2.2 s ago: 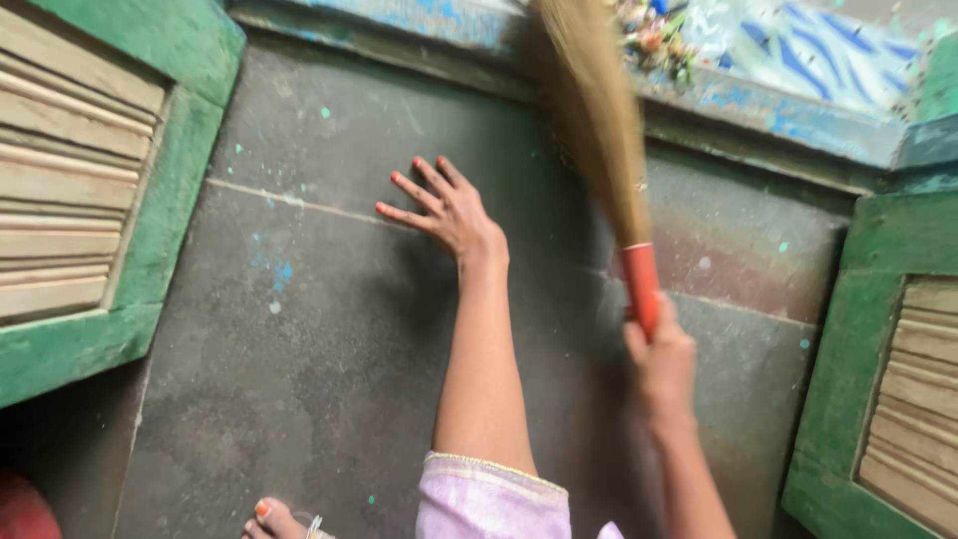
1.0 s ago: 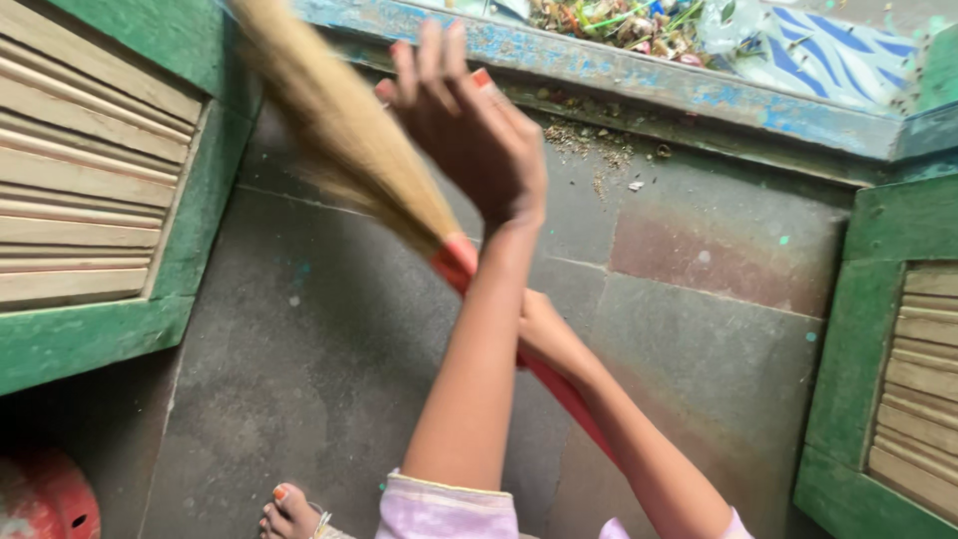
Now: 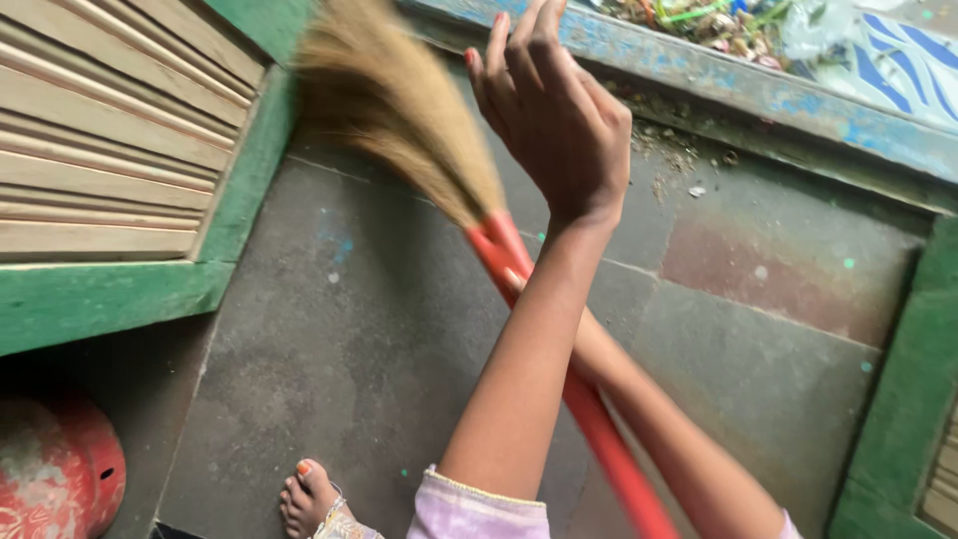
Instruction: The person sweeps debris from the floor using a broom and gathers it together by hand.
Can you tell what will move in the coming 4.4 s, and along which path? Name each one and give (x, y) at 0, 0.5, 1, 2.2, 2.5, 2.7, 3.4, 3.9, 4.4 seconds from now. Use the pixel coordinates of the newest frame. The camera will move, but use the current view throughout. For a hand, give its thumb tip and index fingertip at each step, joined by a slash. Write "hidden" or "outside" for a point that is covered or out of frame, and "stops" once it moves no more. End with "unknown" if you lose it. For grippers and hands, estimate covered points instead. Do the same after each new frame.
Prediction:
grass broom with red handle: (486, 225) (490, 191) (453, 237) (542, 270) (598, 355) (573, 307) (465, 319) (693, 360) (660, 387)
left hand: (562, 62)/(550, 7) (618, 0)/outside (629, 10)/outside (583, 59)/(563, 10) (527, 44)/(487, 6) (509, 55)/(461, 24) (499, 61)/(435, 47) (486, 78)/(448, 56) (548, 234)/(493, 169)
right hand: (532, 308)/(530, 290) (519, 256)/(529, 199) (492, 284)/(479, 283) (587, 344)/(570, 357) (629, 427)/(606, 420) (585, 344)/(563, 364) (530, 376)/(511, 390) (719, 432)/(701, 453) (669, 497)/(671, 451)

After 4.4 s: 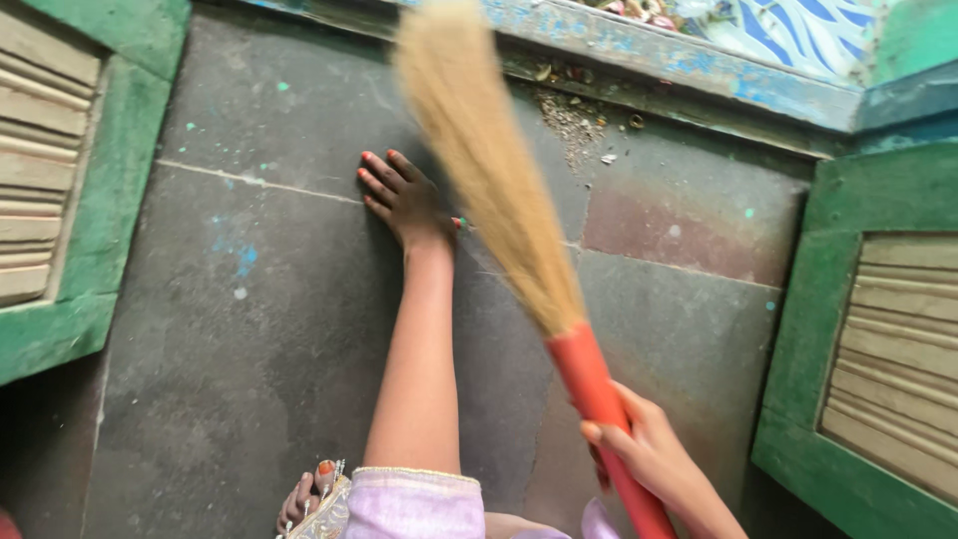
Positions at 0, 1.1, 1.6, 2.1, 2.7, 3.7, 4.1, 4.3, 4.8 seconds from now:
grass broom with red handle: (567, 332) (632, 340) (620, 318) (499, 296) (730, 419) (661, 360) (649, 482) (622, 444) (620, 313)
left hand: (453, 213)/(388, 155) (419, 184)/(386, 156) (432, 213)/(397, 152) (291, 177)/(310, 179) (481, 192)/(414, 134) (473, 198)/(411, 136) (428, 100)/(416, 125) (428, 94)/(421, 123) (440, 162)/(410, 134)
right hand: (585, 426)/(585, 387) (636, 427)/(614, 403) (626, 396)/(614, 384) (532, 374)/(532, 317) (726, 499)/(746, 450) (646, 424)/(673, 391) (645, 520)/(665, 480) (628, 483)/(651, 450) (627, 353)/(656, 331)

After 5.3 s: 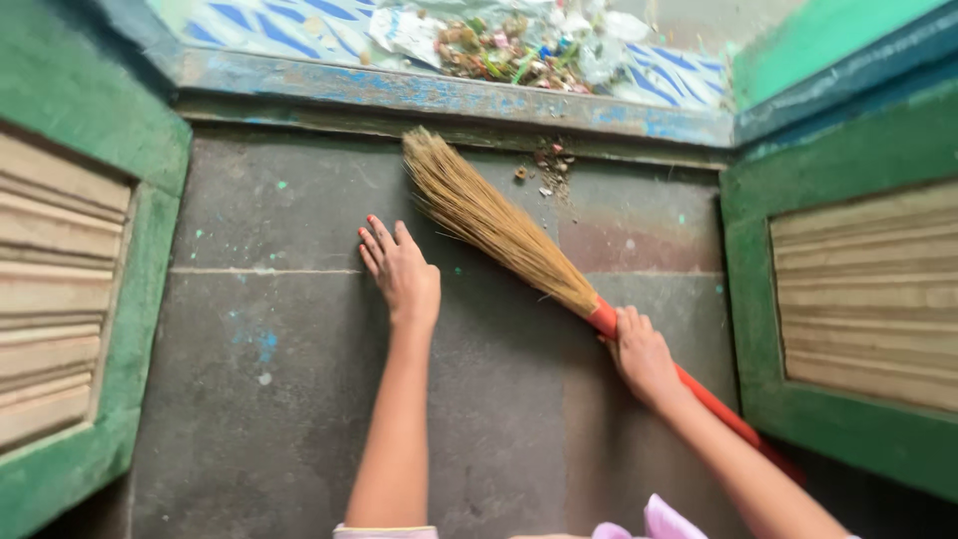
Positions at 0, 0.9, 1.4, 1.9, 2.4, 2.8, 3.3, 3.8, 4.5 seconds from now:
grass broom with red handle: (597, 310) (565, 313) (568, 312) (588, 320) (523, 299) (540, 278) (586, 325) (458, 231) (458, 231)
small pile of dirt and debris: (551, 168) (551, 168) (551, 168) (551, 168) (551, 168) (551, 168) (551, 168) (551, 168) (529, 134)
left hand: (411, 261)/(394, 225) (453, 241)/(402, 226) (452, 239)/(400, 227) (452, 251)/(427, 230) (447, 254)/(428, 243) (393, 276)/(387, 268) (432, 262)/(420, 246) (460, 246)/(419, 229) (456, 244)/(419, 230)
right hand: (605, 338)/(617, 312) (581, 343)/(600, 317) (589, 341)/(604, 311) (597, 353)/(610, 321) (539, 320)/(556, 303) (550, 301)/(567, 286) (594, 342)/(620, 339) (521, 196)/(546, 179) (510, 143)/(523, 124)

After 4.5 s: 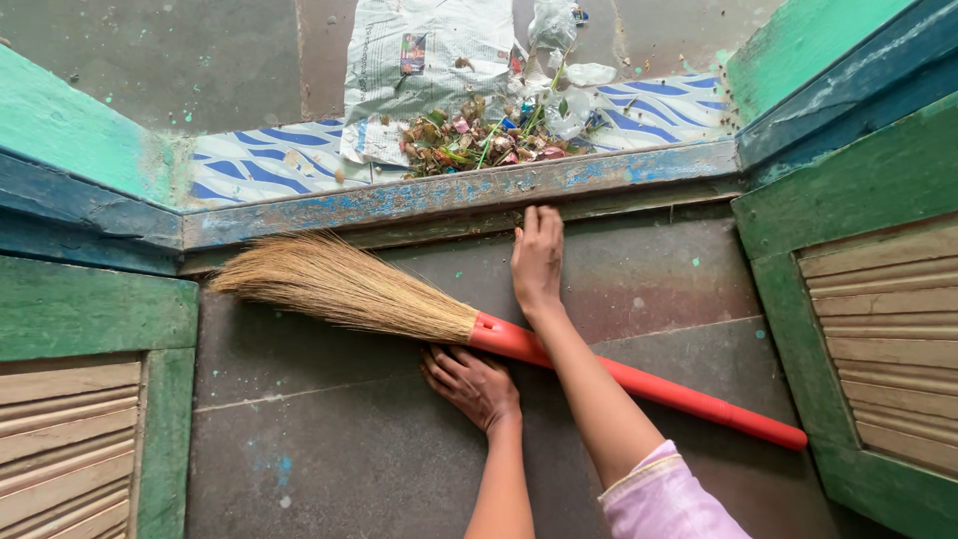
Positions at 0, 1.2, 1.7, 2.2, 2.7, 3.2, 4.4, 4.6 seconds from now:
small pile of dirt and debris: (539, 222) (537, 247) (521, 246) (525, 247) (530, 255) (524, 260) (518, 269) (518, 269)
right hand: (522, 232)/(532, 209) (486, 261)/(497, 232) (500, 259)/(532, 230) (507, 264)/(512, 236) (517, 283)/(515, 256) (527, 277)/(521, 273) (536, 253)/(541, 216) (486, 260)/(491, 229)

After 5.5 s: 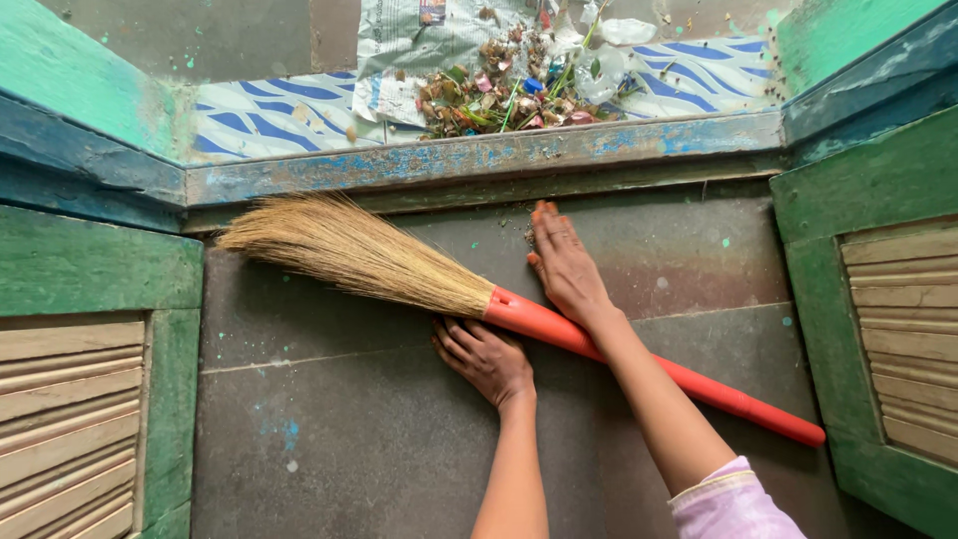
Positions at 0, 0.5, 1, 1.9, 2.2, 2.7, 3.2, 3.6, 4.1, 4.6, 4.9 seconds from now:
small pile of dirt and debris: (534, 234) (538, 234) (528, 234) (538, 232) (541, 239) (532, 234) (531, 248) (530, 260) (557, 257) stops
right hand: (529, 255)/(542, 209) (458, 263)/(439, 229) (538, 238)/(532, 214) (558, 236)/(551, 217) (568, 227)/(561, 218) (547, 235)/(540, 214) (492, 260)/(474, 224) (560, 279)/(534, 253) (568, 266)/(557, 255) (551, 110)/(575, 60) (570, 265)/(584, 217)

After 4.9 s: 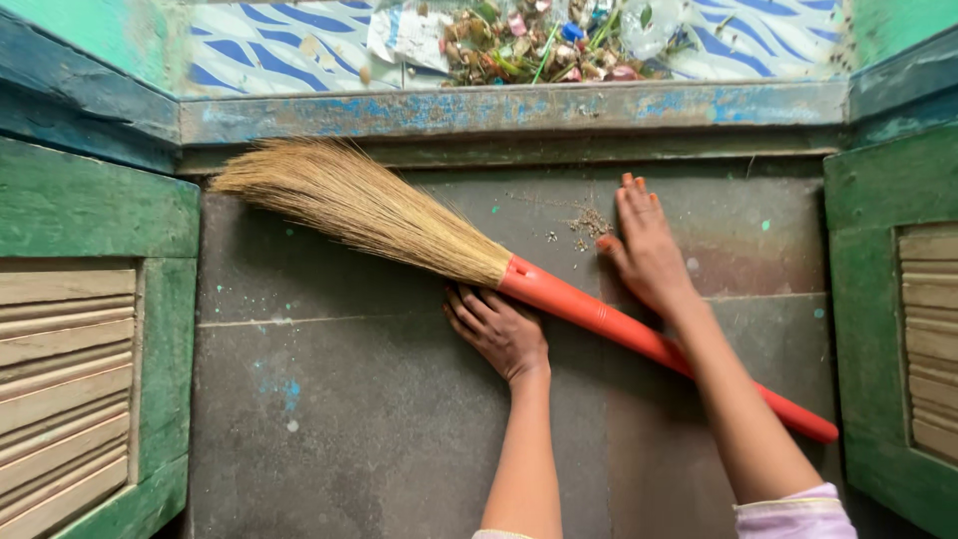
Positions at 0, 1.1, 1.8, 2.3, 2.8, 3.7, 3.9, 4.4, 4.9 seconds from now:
small pile of dirt and debris: (587, 226) hidden (591, 235) (589, 241) (589, 241) (574, 239) (571, 239) (592, 240) (596, 243)
right hand: (600, 236)/(622, 184) (517, 249)/(528, 182) (606, 273)/(585, 247) (627, 139)/(608, 136) unknown

